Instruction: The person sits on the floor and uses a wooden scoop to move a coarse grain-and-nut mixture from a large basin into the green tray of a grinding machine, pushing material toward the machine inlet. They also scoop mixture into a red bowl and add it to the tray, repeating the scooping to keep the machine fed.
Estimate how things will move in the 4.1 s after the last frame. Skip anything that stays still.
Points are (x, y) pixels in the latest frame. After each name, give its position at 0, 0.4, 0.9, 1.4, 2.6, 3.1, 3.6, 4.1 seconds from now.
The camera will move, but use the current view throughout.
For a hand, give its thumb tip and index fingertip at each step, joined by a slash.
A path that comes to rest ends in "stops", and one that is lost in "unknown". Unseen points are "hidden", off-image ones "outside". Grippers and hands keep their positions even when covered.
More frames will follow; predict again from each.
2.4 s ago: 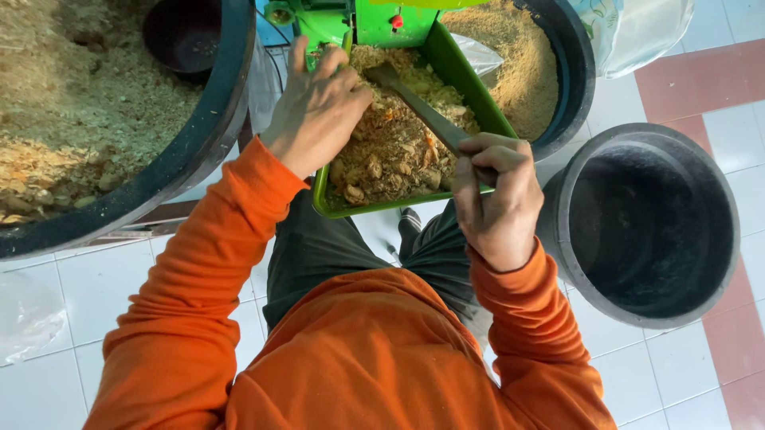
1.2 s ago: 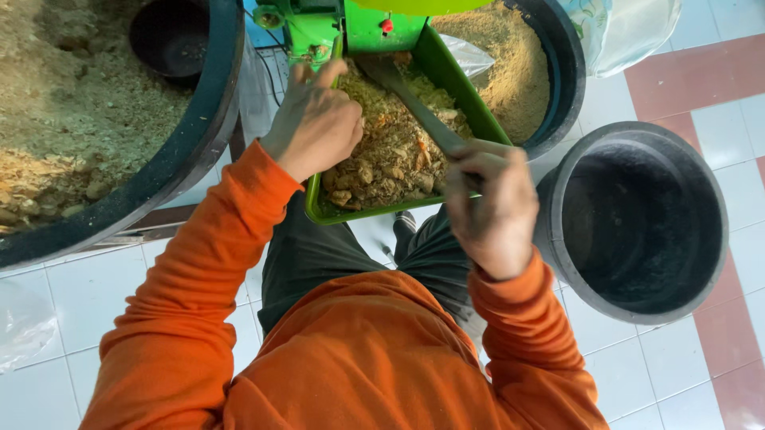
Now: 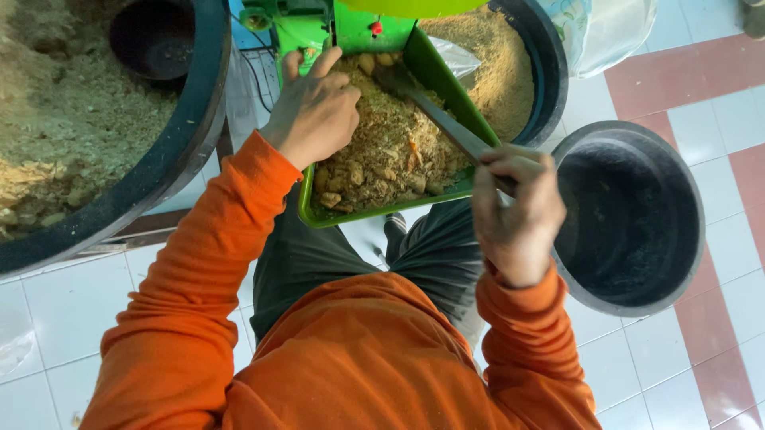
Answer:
long wooden spatula: (445, 122) (446, 121) (421, 129) (547, 150) (455, 115) (441, 102) (433, 112) (457, 128)
left hand: (346, 107)/(341, 109) (336, 115)/(330, 122) (341, 134)/(332, 143) (368, 134)/(379, 120) (354, 137)/(354, 126) (355, 138)/(352, 132) stops
right hand: (490, 165)/(507, 167) (494, 168)/(511, 171) (464, 174)/(480, 176) (625, 190)/(645, 193) (514, 147)/(540, 157) (492, 123)/(505, 130) (480, 157)/(493, 162) (503, 166)/(522, 170)

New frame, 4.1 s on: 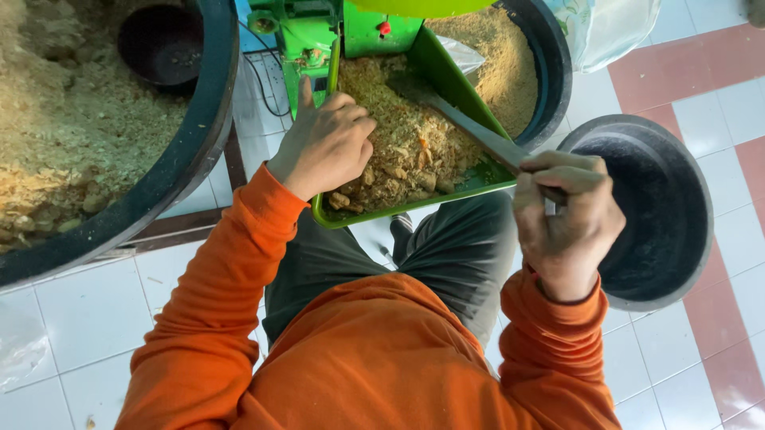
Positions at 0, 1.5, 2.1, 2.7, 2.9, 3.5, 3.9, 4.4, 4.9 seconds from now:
long wooden spatula: (469, 127) (561, 148) (455, 117) (481, 141) (456, 134) (456, 129) (445, 145) (448, 123) (564, 149)
left hand: (364, 139)/(362, 133) (363, 114)/(387, 122) (356, 100)/(362, 109) (347, 73)/(346, 84) (341, 82)/(336, 95) (341, 87)/(351, 89) (337, 99)/(335, 101) (333, 128)/(335, 131) (365, 109)/(370, 118)
right hand: (515, 163)/(535, 167) (625, 187)/(660, 184) (504, 171)/(519, 170) (543, 177)/(564, 178) (500, 175)/(513, 176) (495, 165)/(512, 166) (488, 175)/(506, 177) (478, 169)/(492, 171) (685, 183)/(701, 182)

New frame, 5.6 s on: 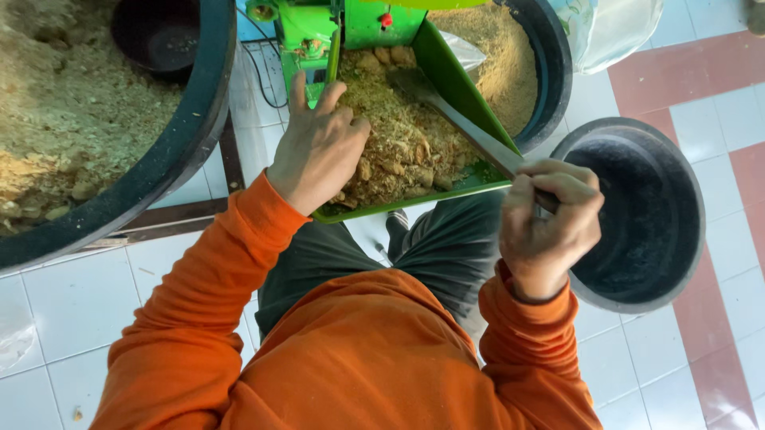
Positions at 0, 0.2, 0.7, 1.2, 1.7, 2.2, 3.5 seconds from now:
long wooden spatula: (466, 128) (452, 108) (470, 140) (414, 114) (455, 119) (518, 143) (523, 154)
left hand: (350, 140)/(349, 138) (348, 141)/(350, 141) (356, 144)/(351, 143) (355, 144)/(351, 144) (351, 139)/(363, 132) (391, 146)/(417, 140) (372, 80)/(376, 77)
right hand: (522, 163)/(540, 170) (513, 161)/(530, 167) (506, 164)/(528, 169) (448, 172)/(464, 175) (519, 168)/(535, 174) (603, 189)/(632, 197) (598, 197)/(620, 207)

